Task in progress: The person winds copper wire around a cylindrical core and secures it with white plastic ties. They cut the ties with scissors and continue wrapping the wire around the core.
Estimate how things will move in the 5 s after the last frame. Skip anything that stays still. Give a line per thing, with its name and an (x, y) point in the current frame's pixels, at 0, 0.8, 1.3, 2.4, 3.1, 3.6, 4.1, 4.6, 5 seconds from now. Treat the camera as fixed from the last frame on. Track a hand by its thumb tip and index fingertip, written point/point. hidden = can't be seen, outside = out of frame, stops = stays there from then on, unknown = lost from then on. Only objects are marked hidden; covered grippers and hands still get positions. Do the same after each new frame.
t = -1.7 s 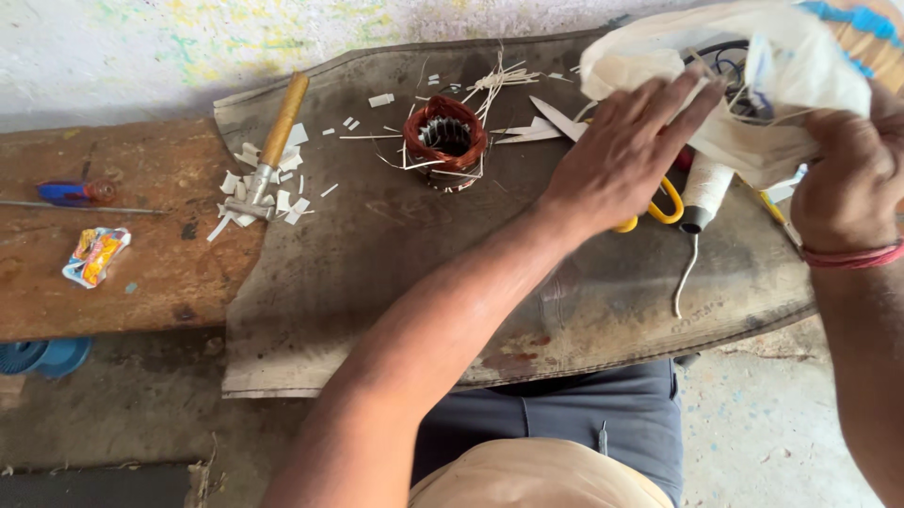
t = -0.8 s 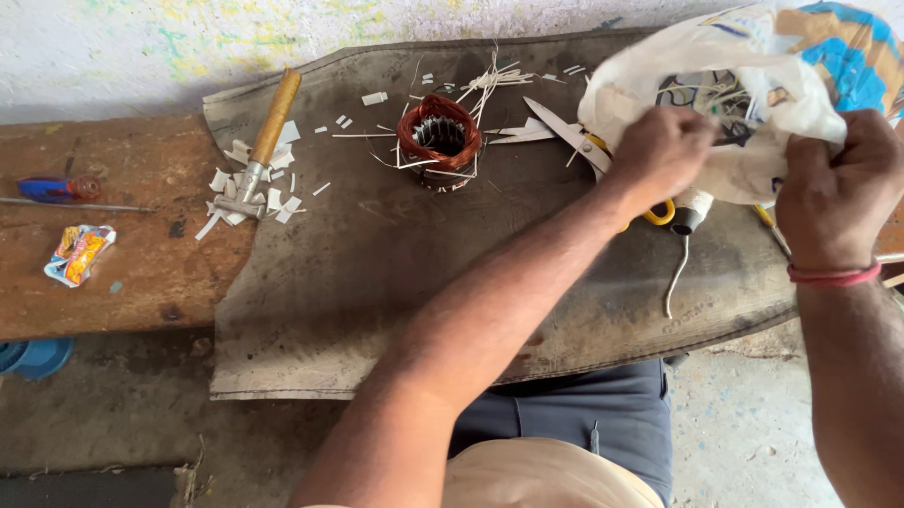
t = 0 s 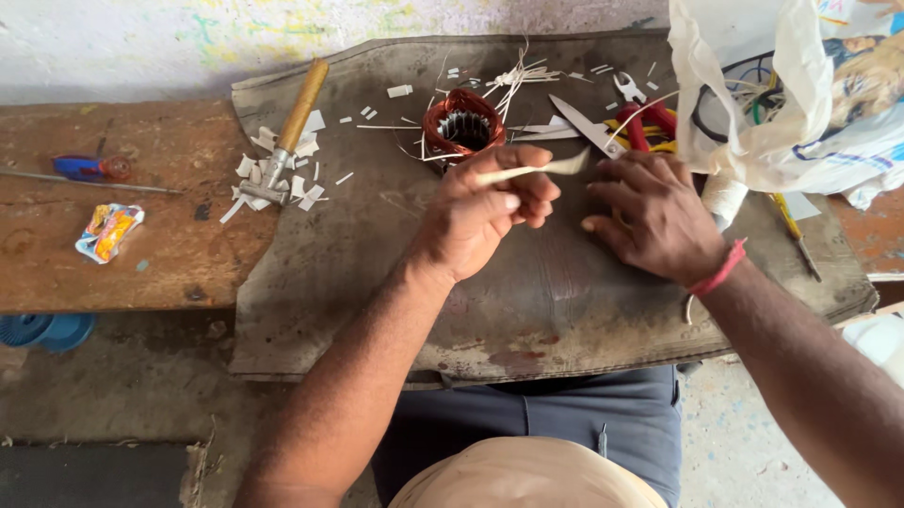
large yellow-handled scissors: (610, 148) (678, 124) (619, 171) (588, 122) (583, 122) (602, 118) (626, 117) (628, 127) (628, 127)
long white insulating sleeve: (544, 168) (505, 98) (534, 1) (604, 6) (621, 8) outside (594, 131) stops
short white sleeve piece: hidden hidden hidden hidden hidden (499, 20) (545, 68) (539, 140) (527, 164)
left hand: (506, 196)/(533, 163) (431, 96)/(447, 78) (486, 9)/(487, 8) (531, 34)/(527, 24) (541, 43)/(539, 30) (528, 24)/(531, 15) (554, 67)/(558, 70) (518, 142)/(518, 135) (511, 181)/(511, 168)
right hand: (591, 219)/(594, 181) (684, 165)/(693, 144) (632, 223)/(635, 168) (605, 200)/(581, 152) (602, 201)/(571, 161) (619, 197)/(595, 152) (614, 173)/(625, 151) (603, 147)/(610, 139) (544, 171)/(535, 159)

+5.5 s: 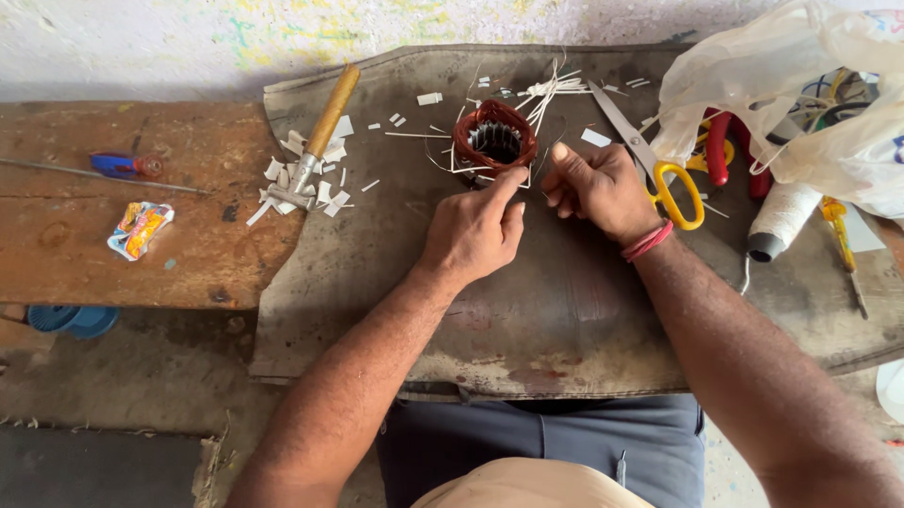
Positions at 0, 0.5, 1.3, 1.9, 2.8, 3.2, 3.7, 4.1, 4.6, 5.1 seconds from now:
left hand: (517, 206)/(522, 168) (511, 202)/(517, 174) (509, 189)/(509, 187) (525, 205)/(518, 181) (451, 116)/(445, 104) (483, 133)/(463, 70) (467, 133)/(444, 69) (452, 128)/(417, 109) (428, 160)/(422, 133) (403, 147)/(401, 172)
right hand: (555, 151)/(549, 187) (530, 178)/(534, 198) (563, 183)/(567, 183) (575, 169)/(581, 173) (585, 136)/(581, 149) (580, 141)/(583, 157) (588, 137)/(586, 152) (656, 105)/(631, 122) (686, 104)/(657, 108) (692, 99)/(662, 103)

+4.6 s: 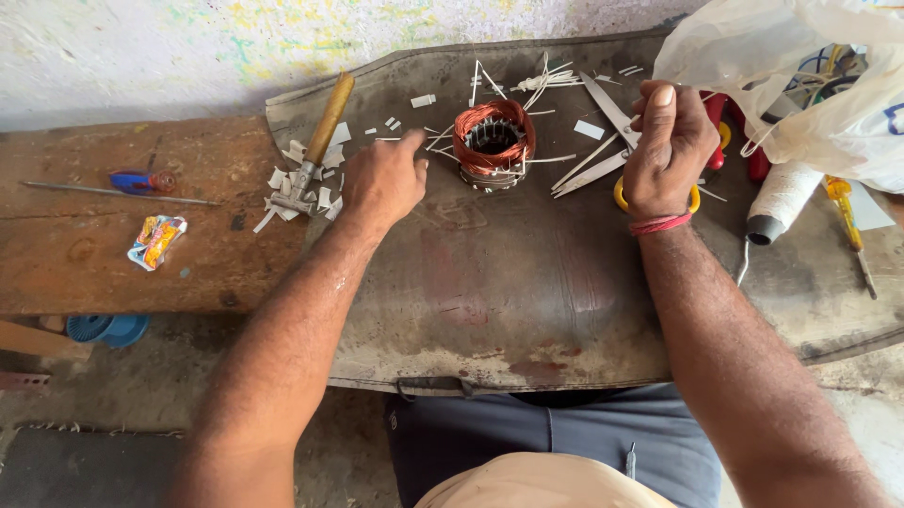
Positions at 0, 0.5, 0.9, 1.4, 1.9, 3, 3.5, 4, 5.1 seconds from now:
left hand: (427, 161)/(420, 136) (400, 150)/(400, 173) (298, 119)/(307, 136) (400, 176)/(395, 172) (300, 150)/(305, 159) (448, 195)/(442, 198) (446, 217)/(439, 218) (516, 238)/(495, 200) (481, 171)/(493, 140)
right hand: (665, 87)/(641, 94) (670, 82)/(645, 89) (668, 85)/(643, 89) (662, 85)/(640, 92) (657, 85)/(636, 92) (640, 87)/(624, 98) stops

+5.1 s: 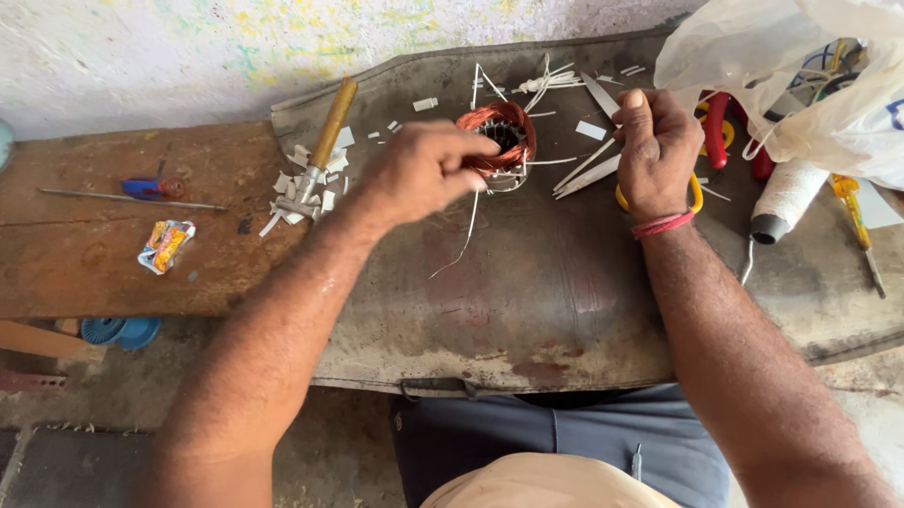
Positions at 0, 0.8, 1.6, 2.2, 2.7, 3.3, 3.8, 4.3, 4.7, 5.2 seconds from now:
short white sleeve piece: hidden hidden hidden hidden hidden (586, 175) (576, 183) (571, 188) (566, 190) (556, 195)
left hand: (481, 174)/(493, 143) (508, 126)/(497, 116) (462, 181)/(472, 168) (426, 180)/(410, 148) (526, 205)/(528, 196) (525, 204)/(521, 199) (521, 201)/(515, 200) (519, 201)/(513, 201) (521, 201)/(515, 204) (529, 203)/(523, 202)
right hand: (633, 90)/(622, 103) (630, 92)/(620, 105) (634, 116)/(628, 102) (560, 211)/(567, 210) (548, 216)/(554, 219) (584, 175)/(587, 157) (576, 181)/(586, 172) (572, 190)/(580, 182) (569, 191)/(577, 183) (557, 200)/(567, 188)

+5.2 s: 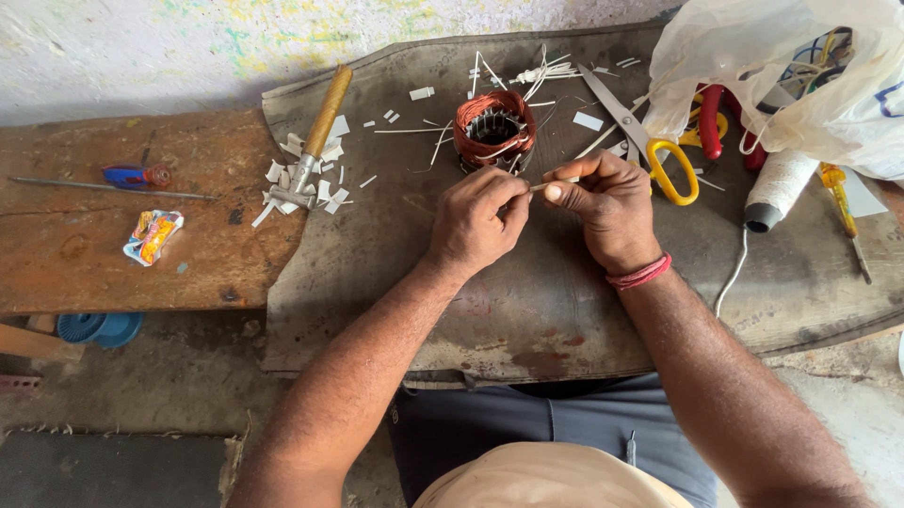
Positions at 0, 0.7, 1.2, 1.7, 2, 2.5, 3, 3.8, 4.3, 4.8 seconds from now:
short white sleeve piece: (551, 183) (549, 182) (536, 185) (532, 181) (529, 182) (523, 182) (518, 182) (542, 127) (539, 111) (539, 111)
left hand: (524, 192)/(519, 190) (518, 179)/(524, 163) (520, 182)/(528, 168) (520, 182)/(530, 165) (507, 195)/(531, 148) (512, 194)/(523, 172) (422, 95)/(405, 76) (464, 172)/(430, 128) (521, 185)/(523, 175) (527, 186)/(528, 172)
right hand: (552, 188)/(562, 176) (551, 192)/(561, 176) (536, 195)/(549, 192) (534, 195)/(544, 189) (528, 186)/(538, 177) (521, 206)/(532, 192) (531, 202)/(541, 201) (556, 134)/(556, 144) (549, 196)/(557, 189) (547, 205)/(545, 194)

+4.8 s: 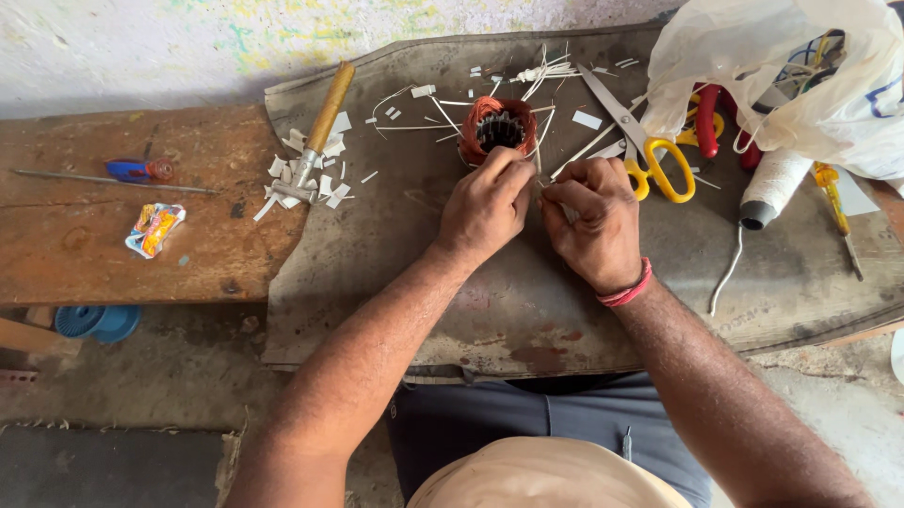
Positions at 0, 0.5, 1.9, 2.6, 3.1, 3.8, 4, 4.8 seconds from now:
left hand: (528, 184)/(530, 170) (513, 190)/(531, 141) (534, 173)/(538, 115) stops
right hand: (548, 203)/(546, 192) (542, 205)/(538, 194) (583, 155)/(593, 150) (549, 169)/(555, 173) (556, 161)/(555, 174) (576, 143)/(576, 152) (559, 181)/(576, 155) (567, 175)/(569, 183)

